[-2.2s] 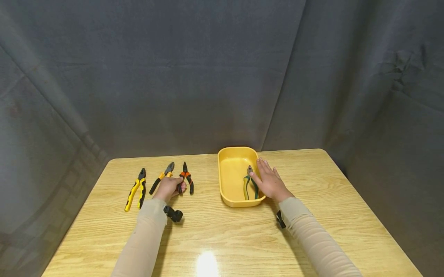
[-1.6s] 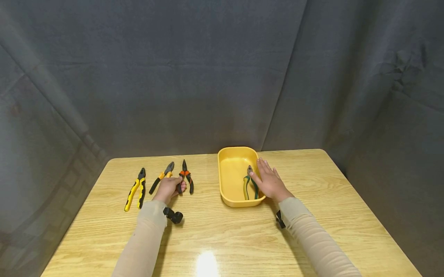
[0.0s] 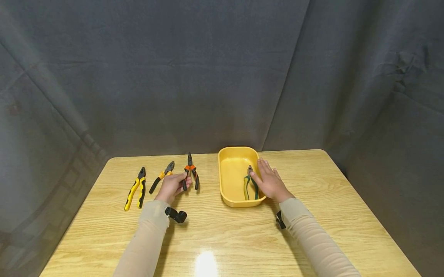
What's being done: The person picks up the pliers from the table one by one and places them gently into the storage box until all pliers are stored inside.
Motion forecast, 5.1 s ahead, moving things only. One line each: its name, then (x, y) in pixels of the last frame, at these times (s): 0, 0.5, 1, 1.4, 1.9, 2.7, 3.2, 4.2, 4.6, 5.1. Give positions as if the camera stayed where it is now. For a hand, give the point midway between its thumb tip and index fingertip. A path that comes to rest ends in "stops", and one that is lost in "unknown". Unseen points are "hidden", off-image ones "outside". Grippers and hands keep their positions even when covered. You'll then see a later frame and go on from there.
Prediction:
orange and black needle-nose pliers: (190, 168) (193, 167) (196, 166) (199, 166) (204, 166) (213, 166) (218, 165) (230, 168) (234, 168) (238, 168)
left hand: (188, 175) (191, 174) (195, 173) (198, 173) (203, 174) (212, 173) (217, 173) (231, 176) (236, 177) (240, 178)

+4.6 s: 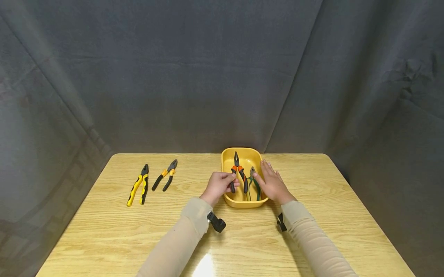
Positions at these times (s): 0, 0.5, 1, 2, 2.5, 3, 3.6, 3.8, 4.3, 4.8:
orange and black needle-nose pliers: (237, 168) (241, 168) (246, 171) (250, 177) (249, 179) stops
left hand: (239, 177) (243, 179) (248, 183) (251, 187) (250, 187) (250, 187) (249, 187) (249, 188) (247, 190) (247, 192)

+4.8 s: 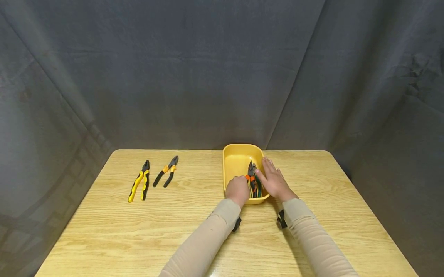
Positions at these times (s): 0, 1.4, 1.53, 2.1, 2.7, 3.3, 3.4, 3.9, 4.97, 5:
left hand: (248, 189) (248, 180) (249, 180) (251, 179) (253, 179) (254, 180) (254, 179) (253, 180) (241, 174) (240, 173)

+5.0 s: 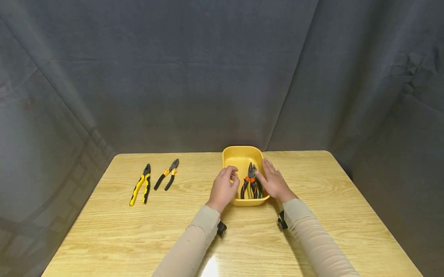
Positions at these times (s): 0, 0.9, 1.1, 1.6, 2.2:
left hand: (240, 175) (227, 172) (224, 172) (209, 168) (195, 166)

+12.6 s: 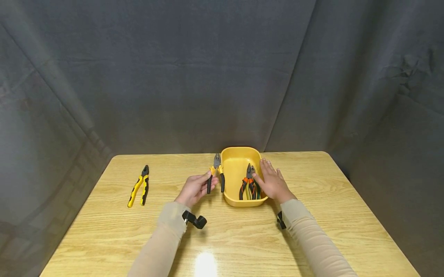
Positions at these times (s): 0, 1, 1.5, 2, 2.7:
black-handled pliers with yellow collars: (216, 169) (225, 171) (230, 170) (233, 170) (237, 171)
left hand: (214, 175) (224, 176) (228, 176) (233, 176) (238, 177)

